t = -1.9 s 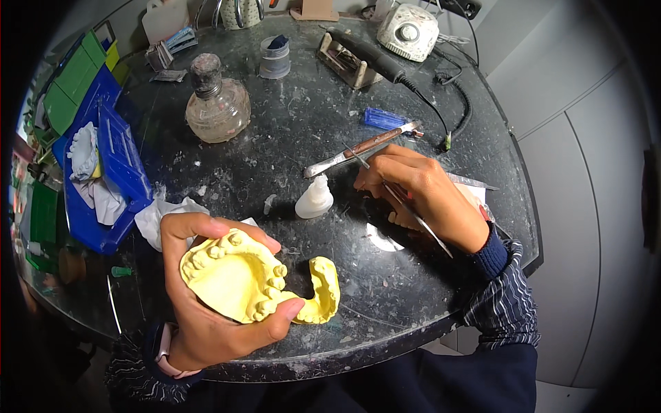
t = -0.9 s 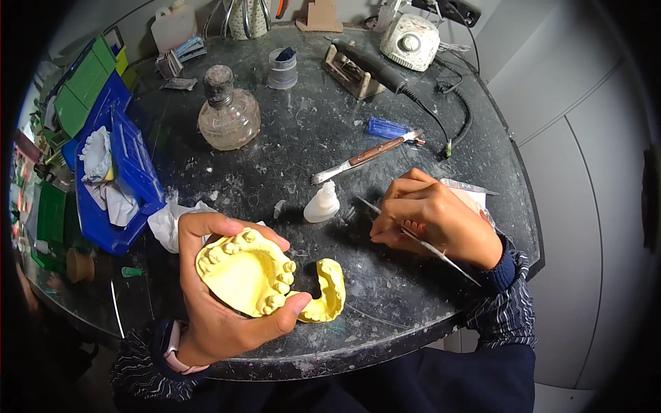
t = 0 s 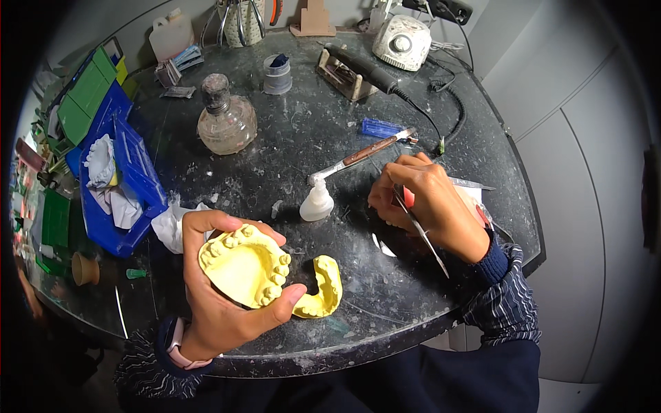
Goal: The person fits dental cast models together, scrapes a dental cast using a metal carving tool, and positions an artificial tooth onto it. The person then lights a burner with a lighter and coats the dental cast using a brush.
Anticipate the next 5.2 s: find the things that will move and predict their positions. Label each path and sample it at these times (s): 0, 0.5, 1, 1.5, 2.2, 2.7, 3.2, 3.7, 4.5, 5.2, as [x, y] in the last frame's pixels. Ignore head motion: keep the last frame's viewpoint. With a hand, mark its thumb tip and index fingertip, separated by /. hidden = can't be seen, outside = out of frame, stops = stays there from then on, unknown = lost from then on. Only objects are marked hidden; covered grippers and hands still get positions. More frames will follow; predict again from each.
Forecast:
yellow upper dental cast with palate: [244, 267] [245, 267] [244, 264] [229, 258] [182, 202] [234, 251] [250, 274] [253, 280] [261, 287] [294, 325]
thin double-ended metal carving tool: [417, 226] [406, 233] [401, 248] [350, 261] [586, 206] [604, 215] [372, 230] stops
flat-handled steel scalpel: [468, 184] [468, 184] [468, 184] [468, 184] [468, 184] [468, 184] [468, 184] [461, 181] [463, 140] [350, 246]
left hand: [301, 292]/[238, 219] [304, 293]/[240, 220] [301, 290]/[239, 217] [276, 279]/[219, 209] [215, 198]/[179, 159] [288, 260]/[223, 202] [306, 293]/[246, 230] [306, 301]/[245, 238] [314, 312]/[257, 248] [338, 356]/[283, 282]
right hand: [390, 204]/[392, 197] [377, 209]/[384, 203] [372, 218]/[384, 211] [358, 207]/[354, 205] [588, 184]/[592, 188] [575, 173]/[568, 159] [467, 213]/[461, 209] [477, 182]/[472, 171] [495, 130]/[458, 97] [372, 262]/[359, 249]

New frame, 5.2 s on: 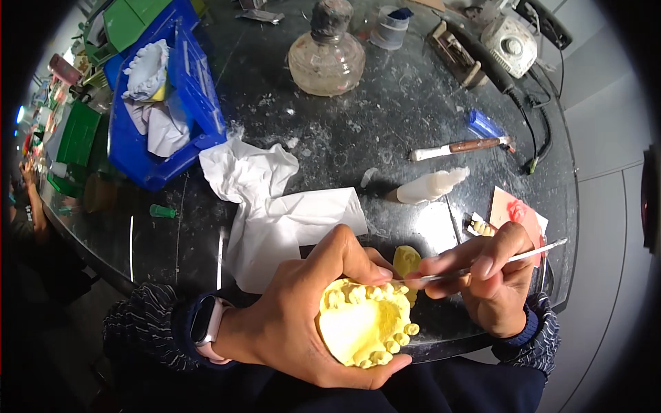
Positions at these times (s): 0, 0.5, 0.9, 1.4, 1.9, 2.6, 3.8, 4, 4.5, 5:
yellow upper dental cast with palate: [365, 323] [362, 328] [364, 330] [363, 332] [362, 341] [357, 324] [365, 318] [367, 321] [305, 189] [316, 184]
flat-handled steel scalpel: [487, 262] [472, 264] [476, 273] [481, 283] [481, 283] [486, 263] [498, 275] [498, 275] [507, 258] [506, 272]
left hand: [394, 362]/[373, 274] [387, 367]/[370, 280] [386, 370]/[374, 285] [383, 367]/[371, 292] [378, 367]/[371, 305] [382, 341]/[384, 279] [388, 337]/[398, 303] [390, 341]/[394, 307] [326, 217]/[309, 150] [387, 293]/[354, 267]
right hand: [488, 281]/[473, 260] [450, 282]/[465, 251] [441, 294]/[462, 270] [451, 305]/[461, 286] [432, 314]/[439, 294] [445, 306]/[474, 265] [427, 303]/[438, 285] [440, 299]/[448, 279] [466, 278]/[471, 255] [453, 280]/[465, 267]

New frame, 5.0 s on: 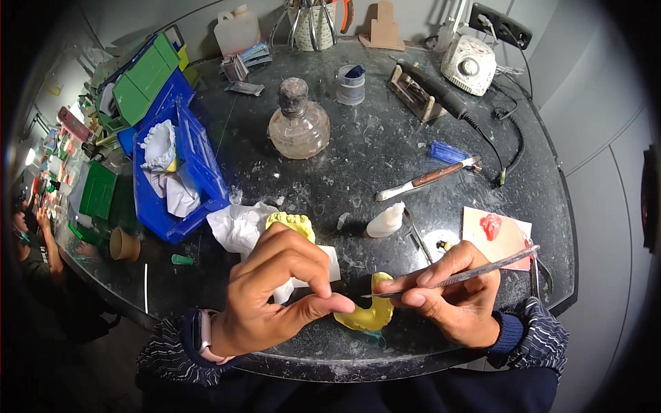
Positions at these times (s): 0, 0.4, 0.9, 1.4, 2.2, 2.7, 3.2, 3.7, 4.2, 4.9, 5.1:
yellow upper dental cast with palate: [290, 228] [290, 228] [290, 228] [290, 228] [290, 228] [290, 239] [313, 269] [330, 319] stops
flat-handled steel scalpel: [460, 277] [455, 310] [452, 335] [464, 331] [457, 302] [461, 283] [465, 297] [436, 330] [424, 320] [429, 317] [429, 321]
crumpled white tissue: [253, 235] [253, 235] [253, 235] [253, 235] [253, 235] [284, 274] [277, 204] [307, 376] [302, 369] [311, 367] [311, 372]
left hand: [354, 304]/[325, 286] [356, 316]/[347, 302] [348, 321]/[342, 317] [324, 299]/[322, 295] [365, 320]/[346, 296] [310, 261]/[280, 199] [322, 280]/[309, 223] [361, 341]/[333, 278] [363, 329]/[330, 272] [355, 330]/[337, 278] [356, 334]/[339, 280]
right hand: [412, 291]/[422, 278] [399, 321]/[403, 310] [382, 340]/[391, 329] [396, 334]/[408, 322] [400, 310]/[414, 303] [419, 293]/[433, 280] [419, 314]/[432, 294] [378, 326]/[411, 318] [375, 314]/[403, 311] [380, 304]/[408, 309] [379, 306]/[408, 312]

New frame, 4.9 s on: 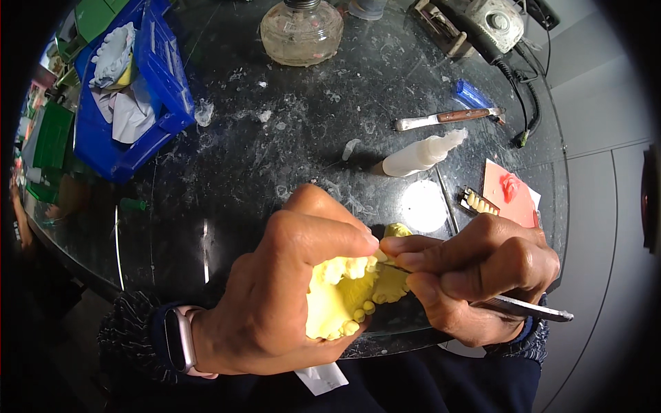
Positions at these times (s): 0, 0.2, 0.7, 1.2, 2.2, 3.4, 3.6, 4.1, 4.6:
yellow upper dental cast with palate: [341, 295] [339, 298] [337, 293] [342, 297] [311, 265] [320, 278] [314, 266] [318, 261] [322, 266]
flat-handled steel scalpel: [483, 298] [484, 304] [481, 307] [484, 315] [544, 250] [463, 320] [455, 306] [459, 292] [454, 307]
crumpled white tissue: [322, 378] [322, 382] [313, 394] [317, 389] [330, 370] [311, 369] [317, 357] [319, 358] [324, 354]
left hand: [363, 304]/[366, 241] [364, 309]/[368, 243] [363, 314]/[345, 230] [364, 304]/[358, 240] [355, 271]/[322, 201] [340, 286]/[355, 206] [347, 284]/[364, 206] [368, 266]/[330, 209] [343, 279]/[350, 209]
right hand: [410, 275]/[458, 288] [410, 278]/[459, 292] [407, 274]/[462, 296] [413, 268]/[439, 301] [517, 245]/[538, 221] [387, 297]/[432, 309] [382, 300]/[434, 297] [396, 289]/[440, 292] [383, 291]/[435, 292]

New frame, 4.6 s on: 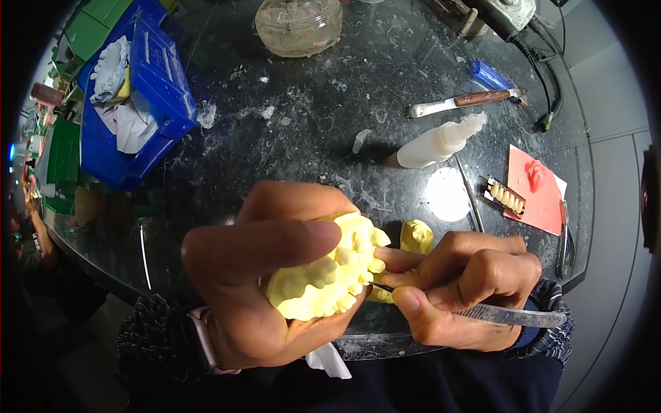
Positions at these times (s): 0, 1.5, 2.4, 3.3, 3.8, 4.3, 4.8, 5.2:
yellow upper dental cast with palate: [326, 268] [322, 258] [304, 271] [305, 281] [294, 277] [297, 275] [310, 268] [288, 241]
flat-handled steel scalpel: [473, 311] [464, 310] [447, 339] [446, 351] [442, 346] [445, 341] [469, 338] [574, 308]
crumpled white tissue: [328, 360] [333, 360] [315, 383] [314, 389] [314, 386] [315, 385] [322, 385] [306, 372]
left hand: [356, 279]/[342, 211] [385, 279]/[306, 212] [385, 286]/[297, 192] [382, 281]/[292, 203] [379, 295]/[292, 207] [376, 295]/[283, 203] [369, 297]/[291, 189] [368, 268]/[251, 157]
right hand: [397, 292]/[453, 294] [380, 310]/[437, 307] [391, 331]/[431, 334] [391, 328]/[428, 342] [389, 335]/[428, 346] [390, 325]/[428, 339] [401, 332]/[423, 332] [628, 293]/[544, 289]

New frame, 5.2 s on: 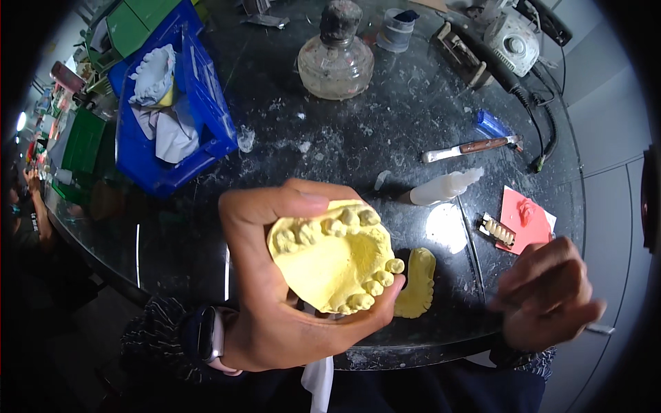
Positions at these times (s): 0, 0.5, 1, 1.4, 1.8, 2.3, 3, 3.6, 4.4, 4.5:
yellow upper dental cast with palate: [334, 258] [341, 274] [309, 184] [308, 180] [314, 190] [349, 212] [403, 244] [423, 284] [438, 297] [441, 301]
yellow horseshoe-shaped lower dental cast: [416, 289] [416, 289] [416, 289] [416, 296] [546, 310] [494, 275] [534, 293] [468, 296] [468, 318] [468, 318]
flat-handled steel scalpel: [558, 320] [502, 190] [497, 198] stops
crumpled white tissue: [318, 380] [323, 355] [342, 318] [353, 323] [398, 331] stops
left hand: [387, 285]/[330, 192] [390, 308]/[325, 209] [381, 236]/[285, 119] [392, 253]/[313, 110] [320, 204]/[318, 109] [241, 186]/[348, 124] [394, 317]/[369, 150] [411, 352]/[434, 216] [403, 372]/[452, 233] [405, 373]/[452, 237]
right hand: [603, 301]/[531, 305] [498, 200]/[512, 222] [483, 224]/[514, 217] [439, 305]/[437, 284] [558, 285]/[534, 234] [532, 258]/[435, 243] [452, 377]/[546, 210] [418, 346]/[497, 235] [417, 345]/[489, 297] [420, 339]/[489, 303]

